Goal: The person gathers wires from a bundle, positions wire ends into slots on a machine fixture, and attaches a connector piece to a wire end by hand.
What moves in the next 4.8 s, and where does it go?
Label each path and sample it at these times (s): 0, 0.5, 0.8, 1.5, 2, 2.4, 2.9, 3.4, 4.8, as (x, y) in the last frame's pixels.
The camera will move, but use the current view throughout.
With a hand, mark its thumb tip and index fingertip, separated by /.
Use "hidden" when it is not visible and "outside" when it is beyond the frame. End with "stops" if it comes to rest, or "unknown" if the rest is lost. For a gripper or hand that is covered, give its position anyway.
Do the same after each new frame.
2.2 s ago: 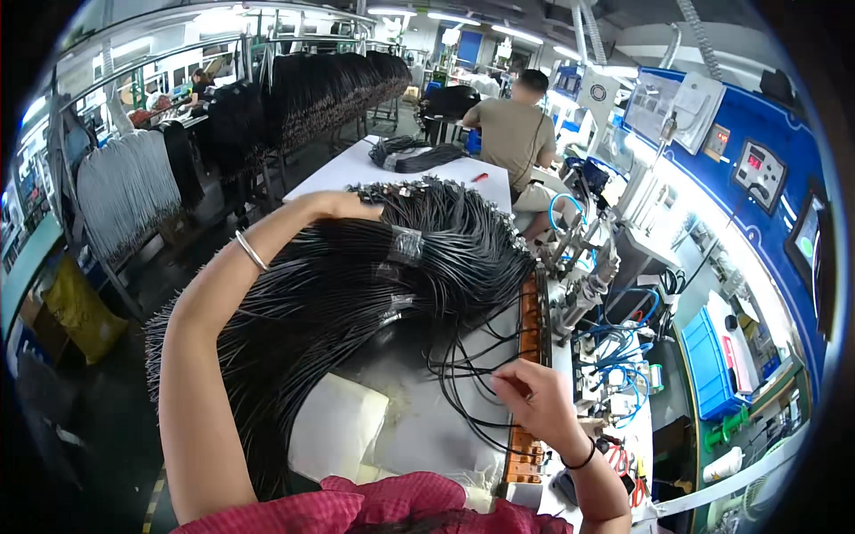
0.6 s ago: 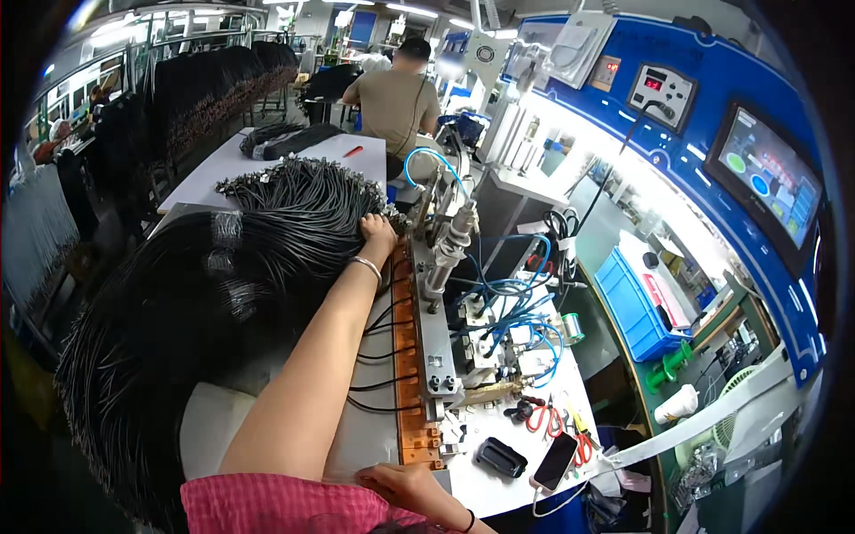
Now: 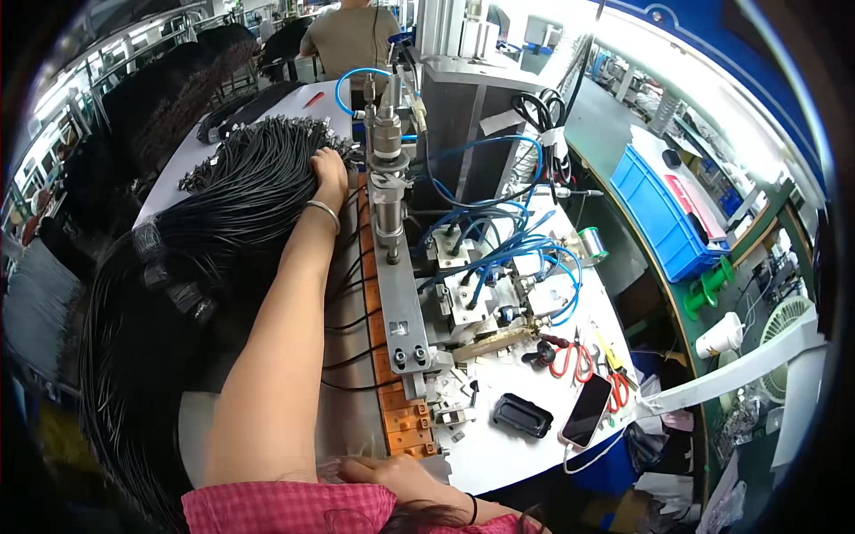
black cable with metal USB connector: hidden hidden hidden (285, 339) (293, 336) (306, 336) (316, 340) (315, 342) (324, 341)
left hand: (333, 163)/(326, 159) (349, 164)/(336, 155) (359, 171)/(355, 175) (336, 415)/(362, 406) (330, 424)/(355, 414) (344, 436)/(353, 422) (380, 447)/(385, 429) (379, 443)/(386, 429) (380, 440)/(387, 431)
right hand: (353, 487)/(346, 468) (357, 482)/(339, 461) (362, 483)/(347, 462) (433, 430)/(437, 411) (429, 440)/(425, 423) (427, 435)/(428, 415) (418, 441)/(417, 415) (414, 443)/(412, 424) (416, 447)/(425, 423)

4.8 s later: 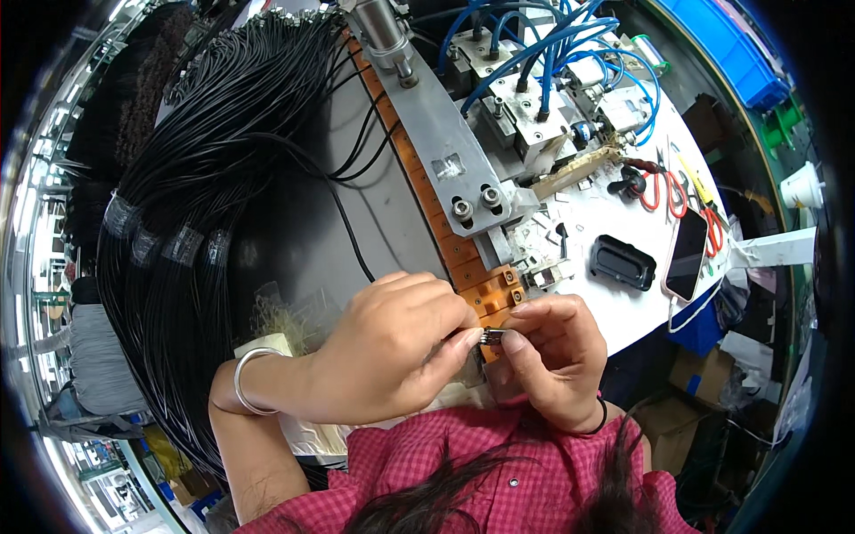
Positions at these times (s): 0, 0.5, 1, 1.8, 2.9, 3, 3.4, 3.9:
black cable with metal USB connector: (347, 227) (321, 228) (321, 230) (257, 142) hidden hidden hidden hidden
left hand: (461, 342)/(467, 328) (449, 352)/(456, 339) (451, 356)/(460, 341) (371, 202)/(358, 198) (173, 73)/(133, 81) (176, 69)/(122, 79) unknown
right hand: (510, 340)/(517, 304) (511, 330)/(525, 295) (523, 328)/(539, 289) (508, 342)/(509, 300) (474, 347)/(471, 328) (476, 345)/(474, 327) (474, 361)/(470, 347) (476, 367)/(467, 358)

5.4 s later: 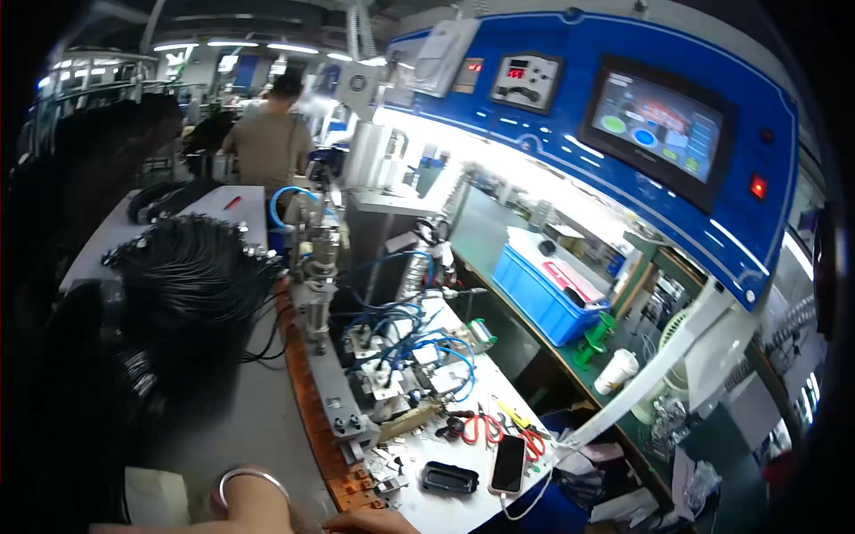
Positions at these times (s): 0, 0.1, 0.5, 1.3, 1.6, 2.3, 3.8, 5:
right hand: outside/(329, 532) outside/(331, 531) (343, 531)/(340, 525) (342, 532)/(340, 525) outside/(337, 527) (342, 533)/(339, 527) (353, 526)/(349, 521) unknown

